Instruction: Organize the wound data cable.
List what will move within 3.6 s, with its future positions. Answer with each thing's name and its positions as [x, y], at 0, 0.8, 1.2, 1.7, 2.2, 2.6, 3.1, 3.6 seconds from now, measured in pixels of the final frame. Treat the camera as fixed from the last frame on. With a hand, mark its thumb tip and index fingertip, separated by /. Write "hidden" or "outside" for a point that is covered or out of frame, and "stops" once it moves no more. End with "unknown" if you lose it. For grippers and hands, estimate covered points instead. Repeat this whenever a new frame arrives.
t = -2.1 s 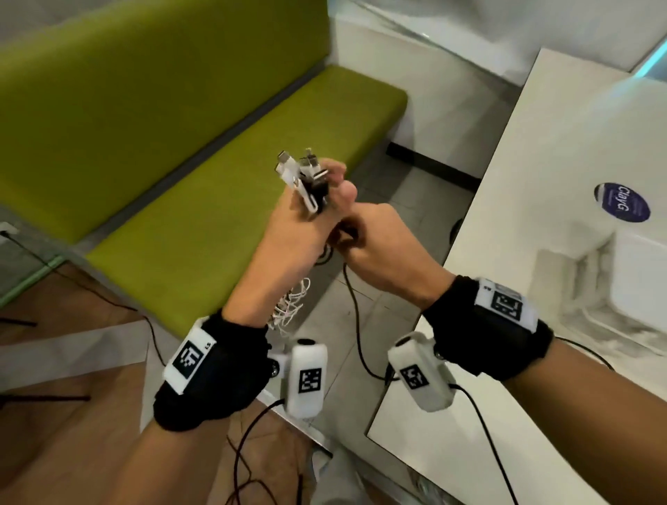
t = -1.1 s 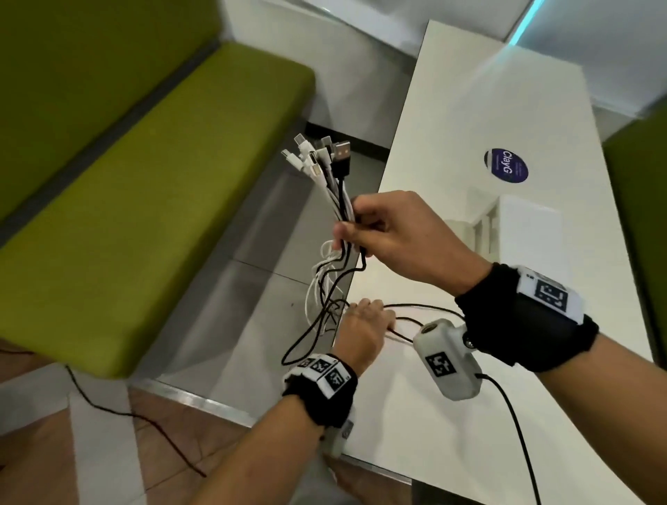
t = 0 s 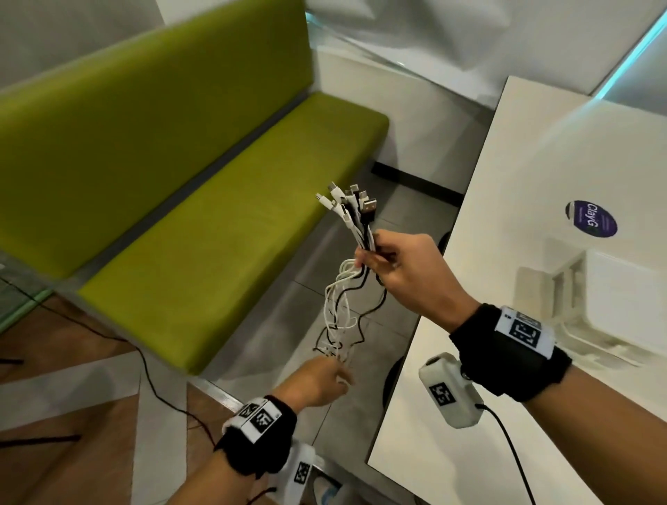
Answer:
bundle of black and white data cables: [355, 271] [408, 262] [412, 275] [440, 242] [396, 261] [415, 286] [463, 274] [411, 236]
left hand: [344, 386]/[353, 385] [420, 273]/[417, 291] [425, 296]/[410, 306] [352, 321]/[334, 341] [360, 297]/[360, 265] [429, 325]/[417, 328] [366, 372]/[362, 378] [301, 352]/[321, 323]
right hand: [359, 251]/[362, 261] [394, 253]/[395, 259] [406, 207]/[392, 253] [536, 48]/[576, 144] [404, 186]/[450, 228] [399, 184]/[442, 231] [522, 103]/[570, 158] [411, 182]/[466, 207]

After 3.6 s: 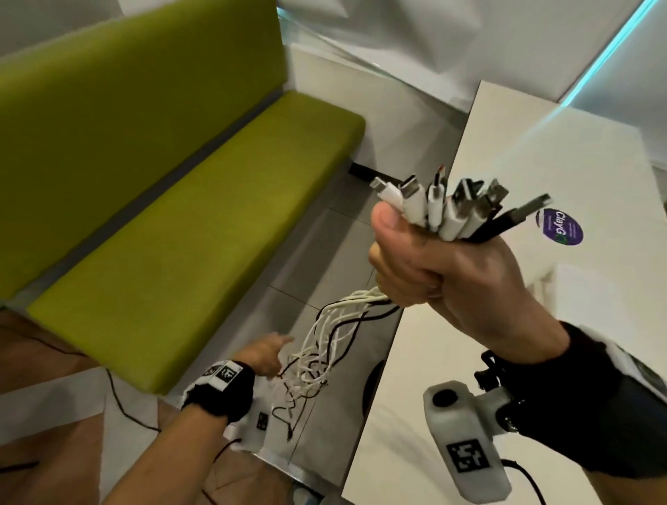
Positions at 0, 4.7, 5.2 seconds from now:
bundle of black and white data cables: [370, 299] [368, 339] [403, 348]
left hand: [273, 373]/[295, 340] [406, 369]/[416, 289] [389, 338]/[379, 355]
right hand: [367, 242]/[432, 261] [344, 272]/[353, 272] [406, 284]/[451, 333]

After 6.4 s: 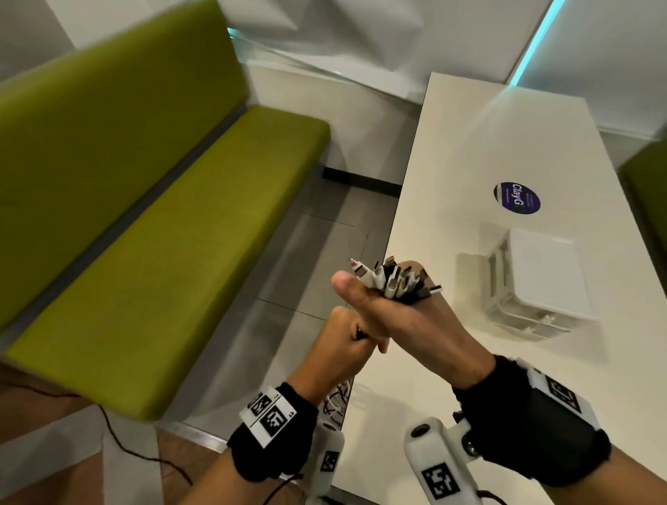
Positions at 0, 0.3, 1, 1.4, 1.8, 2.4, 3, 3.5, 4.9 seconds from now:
bundle of black and white data cables: [386, 292] [382, 316] [378, 348] [387, 355] [381, 348] [564, 352] [653, 491] [659, 465] [620, 462]
left hand: [375, 321]/[386, 325] [372, 333]/[366, 356] [478, 225]/[489, 252] [478, 272]/[456, 276] [466, 254]/[470, 267] [535, 423]/[515, 381] [602, 477]/[550, 467] [618, 471]/[606, 404] [591, 459]/[565, 468]
right hand: [337, 273]/[389, 317] [347, 277]/[405, 323] [369, 285]/[368, 302] [387, 290]/[382, 280] [374, 288]/[371, 289] [537, 320]/[538, 386] outside outside [602, 445]/[609, 489]

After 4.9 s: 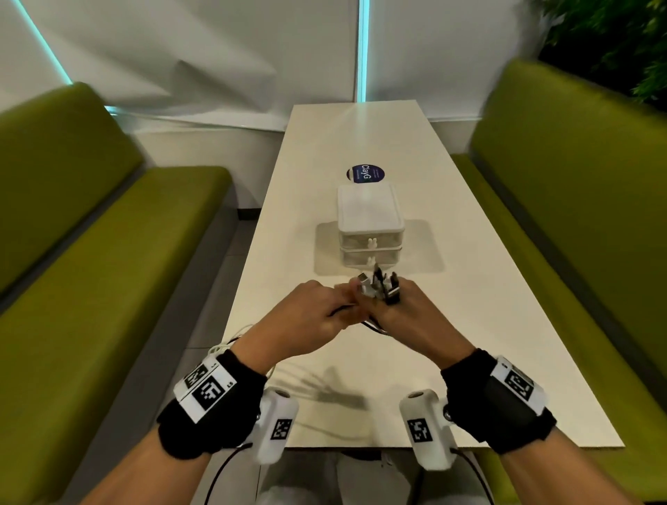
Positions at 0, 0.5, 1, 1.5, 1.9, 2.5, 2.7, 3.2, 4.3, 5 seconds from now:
bundle of black and white data cables: [373, 297] [360, 301] [362, 302] [349, 286] [341, 297] [355, 273] [361, 264] [360, 306] [366, 310] [370, 297]
left hand: [363, 308]/[353, 326] [356, 311]/[341, 316] [363, 321]/[342, 317] [339, 304]/[329, 313] [333, 291]/[319, 310] [329, 278]/[320, 308] [340, 279]/[328, 306] [345, 276]/[350, 309] [339, 308]/[340, 304] [316, 341]/[312, 319]
right hand: [351, 285]/[351, 312] [351, 303]/[366, 319] [351, 309]/[361, 332] [333, 293]/[342, 310] [319, 309]/[344, 330] [346, 291]/[350, 292] [355, 283]/[380, 288] [340, 270]/[326, 266] [378, 234]/[390, 277] [401, 215]/[415, 259]

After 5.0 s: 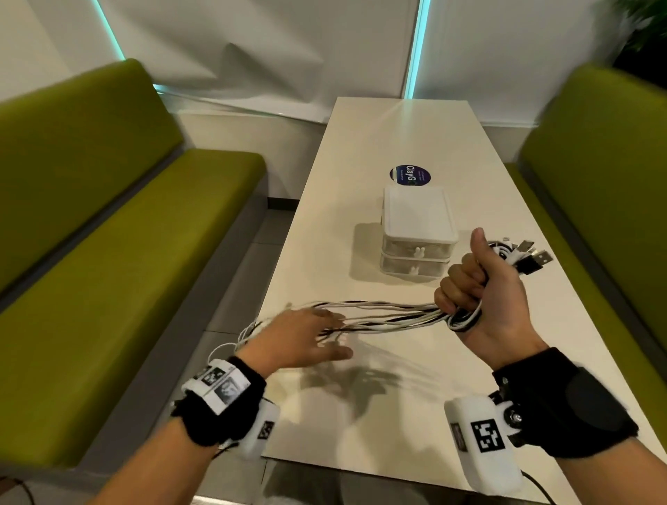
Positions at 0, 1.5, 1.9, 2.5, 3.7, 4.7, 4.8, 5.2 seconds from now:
bundle of black and white data cables: [422, 315] [417, 303] [417, 298] [420, 289] [429, 315] [429, 313] [422, 309] [417, 316]
left hand: [354, 354]/[347, 327] [238, 301]/[250, 303] [260, 304]/[278, 298] [247, 323]/[237, 272] [437, 335]/[410, 337] [424, 340]/[400, 335] [424, 344]/[413, 335] [421, 339]/[385, 332]
right hand: [474, 230]/[486, 283] [474, 219]/[487, 265] [472, 210]/[487, 257] [492, 191]/[507, 240] [438, 224]/[464, 278] [387, 279]/[389, 289] [381, 287]/[383, 301] [376, 288]/[383, 327]

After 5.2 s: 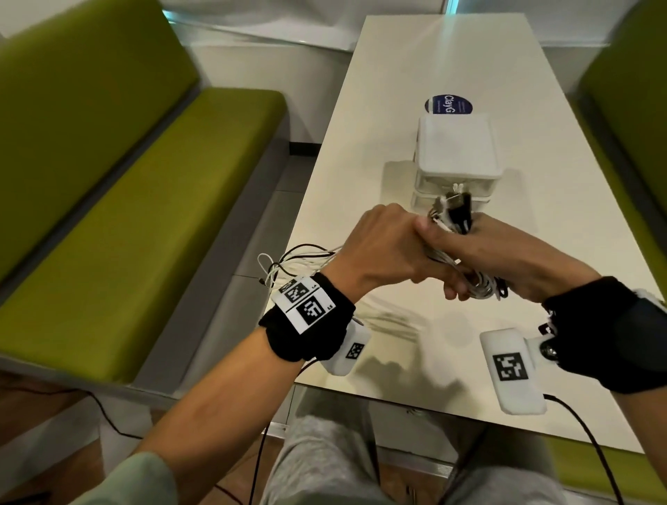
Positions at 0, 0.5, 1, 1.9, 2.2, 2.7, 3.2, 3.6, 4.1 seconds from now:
bundle of black and white data cables: [456, 250] [434, 235] [422, 246] [452, 247] [465, 242] [452, 244] [476, 233] [485, 231] [465, 237]
left hand: [459, 275]/[418, 269] [412, 270]/[385, 259] [408, 274]/[394, 274] [436, 236]/[449, 211] [452, 252]/[452, 242] [407, 259]/[371, 261] [450, 242]/[453, 232] [441, 219]/[400, 251] [426, 206]/[432, 241]
right hand: [414, 216]/[417, 262] [386, 247]/[412, 274] [395, 259]/[418, 274] [445, 262]/[466, 270] [454, 251]/[485, 260] [450, 247]/[479, 255] [452, 242]/[479, 258] [441, 237]/[461, 253] [427, 225]/[424, 216]

